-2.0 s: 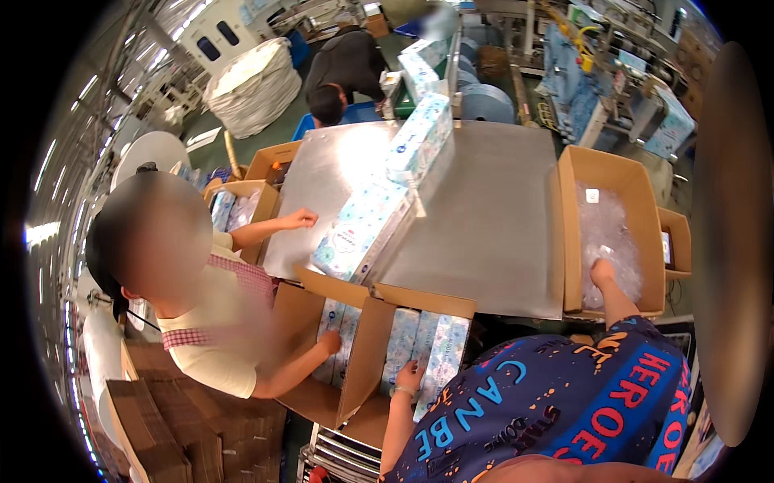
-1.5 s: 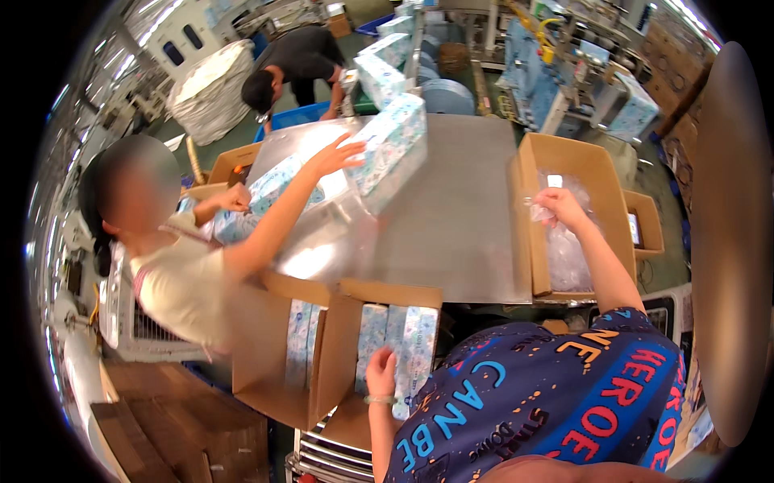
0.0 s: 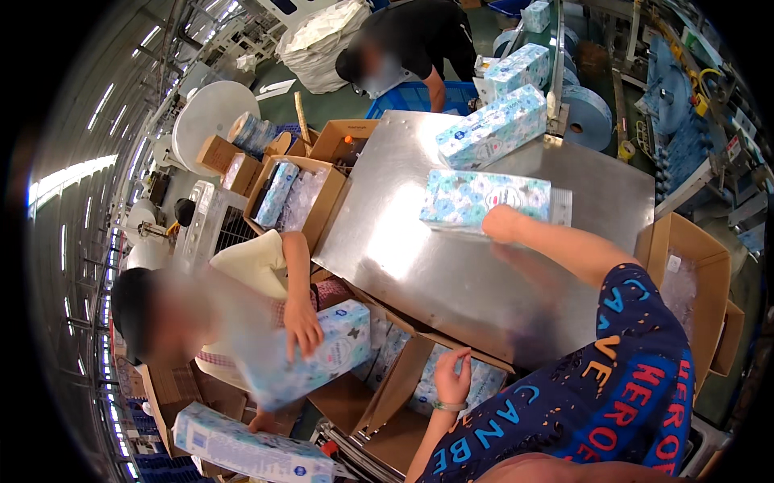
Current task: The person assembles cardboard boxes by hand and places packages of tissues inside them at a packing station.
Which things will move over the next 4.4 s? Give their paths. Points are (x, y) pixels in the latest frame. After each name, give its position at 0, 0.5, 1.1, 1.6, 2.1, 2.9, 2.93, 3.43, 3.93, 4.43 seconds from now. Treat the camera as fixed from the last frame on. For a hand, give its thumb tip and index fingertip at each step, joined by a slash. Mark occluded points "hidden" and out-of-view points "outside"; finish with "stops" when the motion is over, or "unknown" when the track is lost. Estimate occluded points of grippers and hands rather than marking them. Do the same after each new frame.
brown cardboard box: (433, 401) (433, 401) (433, 401) (433, 401) (433, 401) (433, 401) (433, 401) (440, 405) (389, 477) (385, 474)
blue floral tissue pack: (487, 202) (477, 256) (470, 269) (426, 328) (464, 407) (468, 395) (470, 395) (473, 405) (473, 405) hidden
blue floral tissue pack: (492, 127) (490, 154) (508, 196) (545, 234) (366, 391) (417, 382) (419, 382) (423, 385) (423, 385) hidden
left hand: (468, 356)/(466, 350) (510, 274)/(479, 246) (470, 292)/(444, 263) (446, 383)/(396, 366) (455, 405)/(434, 389) (436, 404)/(404, 403) (435, 404)/(405, 401) (438, 448)/(432, 447) outside (371, 467)/(341, 464)
right hand: (495, 237)/(500, 232) (482, 186)/(484, 173) (534, 224)/(519, 176) (559, 229)/(558, 216) (423, 416)/(412, 377) (439, 376)/(422, 358) (439, 375)/(426, 358) (480, 355)/(481, 349) (413, 464)/(394, 445) (416, 458)/(396, 451)

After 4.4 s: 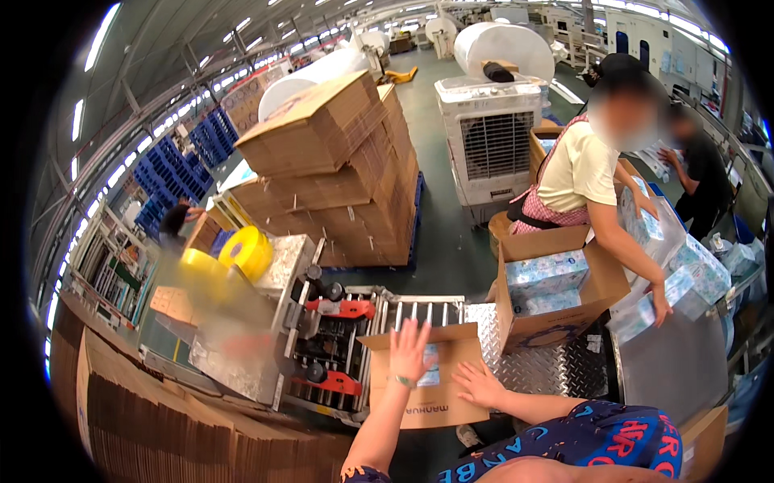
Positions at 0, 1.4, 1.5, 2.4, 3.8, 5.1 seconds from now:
brown cardboard box: (429, 377) (349, 330) (339, 335) (305, 354) hidden hidden
brown cardboard box: hidden hidden hidden hidden (538, 392) (565, 362)
left hand: (432, 358)/(422, 326) (361, 363)/(348, 344) (344, 376)/(334, 358) (92, 417)/(89, 417) (471, 376)/(415, 375) (542, 417)/(534, 398)
right hand: (457, 396)/(453, 372) (389, 321)/(403, 308) (387, 323)/(396, 314) (489, 395)/(492, 392) (576, 384)/(567, 379) (572, 321)/(559, 304)

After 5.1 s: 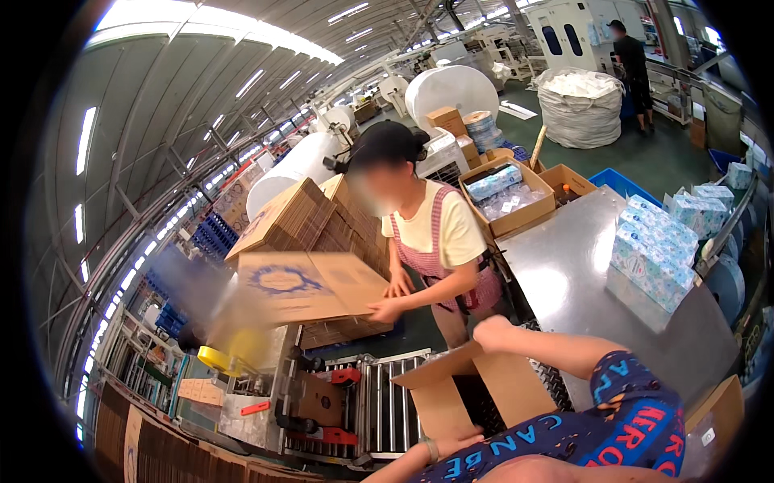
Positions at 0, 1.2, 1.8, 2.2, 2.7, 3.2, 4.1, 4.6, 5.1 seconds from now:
brown cardboard box: (478, 392) (514, 374) (506, 380) (498, 389) stops
blue floral tissue pack: (651, 268) (651, 268) (651, 268) (645, 271) (614, 315) (560, 290) (510, 424) (526, 414) hidden
blue floral tissue pack: hidden hidden (656, 247) (656, 247) (650, 250) (653, 324) (509, 401) (522, 391) hidden
blue floral tissue pack: hidden hidden hidden hidden hidden hidden hidden (665, 224) (667, 260)
blue floral tissue pack: hidden hidden hidden hidden hidden hidden hidden (685, 196) (670, 226)
left hand: (479, 442)/(477, 426) (452, 404)/(460, 401) (428, 416)/(421, 420) (514, 365)/(520, 359) (597, 334)/(612, 304) (535, 341)/(523, 305) (496, 438)/(505, 420) (510, 411)/(510, 401) (526, 399)/(527, 391)
right hand: (484, 354)/(472, 342) (462, 428)/(468, 426) (572, 353)/(576, 333) (657, 304)/(675, 271) (657, 279)/(668, 251) (654, 343)/(677, 301) (514, 406)/(494, 395) (586, 301)/(581, 306) (649, 241)/(649, 228)

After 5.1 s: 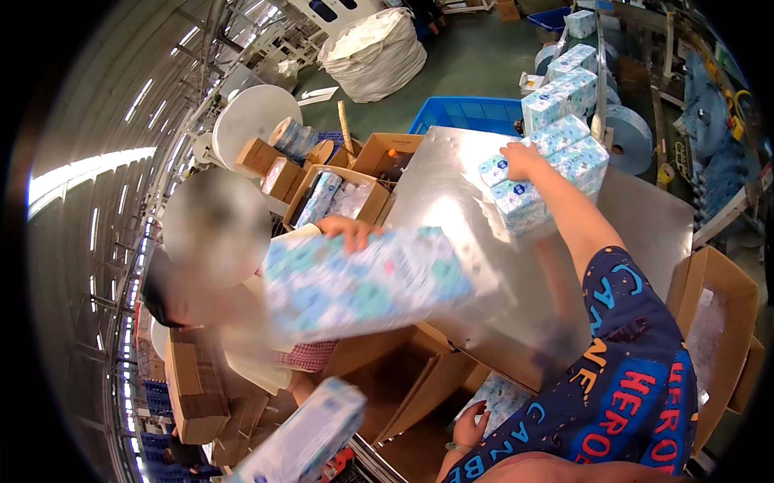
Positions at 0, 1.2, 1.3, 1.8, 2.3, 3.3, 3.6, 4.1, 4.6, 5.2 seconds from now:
blue floral tissue pack: (550, 184) (479, 368) (449, 403) (475, 444) (494, 426) (485, 437) (484, 442) (488, 449) (484, 441) (498, 431)
blue floral tissue pack: (535, 147) (574, 316) (574, 312) (498, 360) (559, 323) (547, 351) (552, 354) (454, 426) (458, 396) (464, 386)
left hand: (489, 411)/(485, 401) (483, 385)/(454, 344) (476, 420)/(436, 382) (482, 442)/(468, 422) (504, 431)/(488, 407) (508, 431)/(487, 409) (514, 430)/(493, 406) (509, 434)/(498, 405) (488, 417)/(477, 403) (476, 407)/(472, 395)
right hand: (514, 170)/(505, 153) (551, 315)/(560, 283) (548, 312)/(560, 264) (503, 331)/(505, 280) (538, 313)/(533, 260) (539, 324)/(548, 330) (540, 366)/(543, 316) (460, 444)/(426, 458) (470, 415)/(464, 415) (669, 371)/(680, 374)

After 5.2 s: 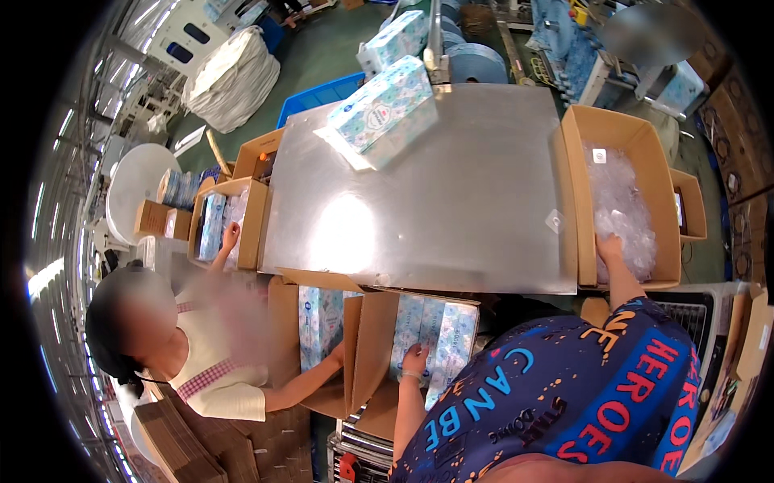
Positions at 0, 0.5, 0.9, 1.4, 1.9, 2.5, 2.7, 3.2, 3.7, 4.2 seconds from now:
blue floral tissue pack: (397, 40) (397, 40) (397, 40) (397, 40) (397, 40) (394, 141) (400, 197) (435, 229) (359, 251) (370, 362)
blue floral tissue pack: hidden hidden hidden hidden hidden outside outside outside (363, 58) (364, 122)
small clear plastic hook: hidden (600, 207) (587, 190) (429, 308) hidden hidden hidden hidden hidden hidden
left hand: (428, 353)/(418, 345) (423, 361)/(417, 351) (434, 351)/(429, 341) (443, 322)/(418, 304) (404, 356)/(395, 350) (422, 337)/(417, 329) (407, 306)/(397, 295) (433, 247)/(419, 217) (393, 310)/(345, 303) (410, 393)/(376, 405)
right hand: (593, 230)/(607, 228) (599, 224)/(600, 221) (586, 196)/(587, 199) (438, 316)/(441, 316) (411, 339)/(405, 325) (393, 151)/(369, 146) (411, 217)/(378, 206) (434, 129)/(433, 117) (378, 123)/(382, 100) (366, 167)/(367, 150)

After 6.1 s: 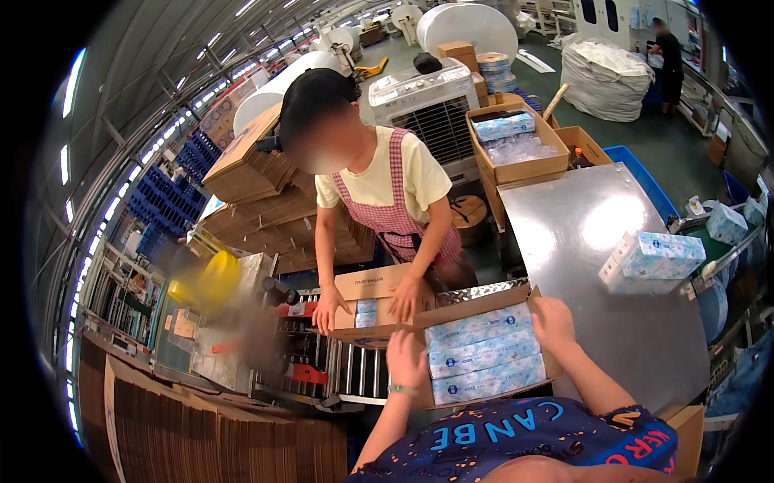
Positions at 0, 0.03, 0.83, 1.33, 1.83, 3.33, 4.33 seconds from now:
brown cardboard box: (481, 348) (479, 348) (385, 361) (373, 354) (373, 353) (312, 336) (237, 355)
left hand: (425, 352)/(410, 335) (419, 359)/(404, 346) (357, 382)/(351, 374) (370, 387)/(370, 357) (376, 321)/(360, 301) (330, 332)/(314, 322) (120, 398)/(113, 383)
right hand: (534, 316)/(538, 302) (539, 322)/(543, 309) (454, 377)/(465, 370) (400, 365)/(408, 357) (428, 376)/(438, 347) (364, 320)/(374, 321) (406, 388)/(411, 389)

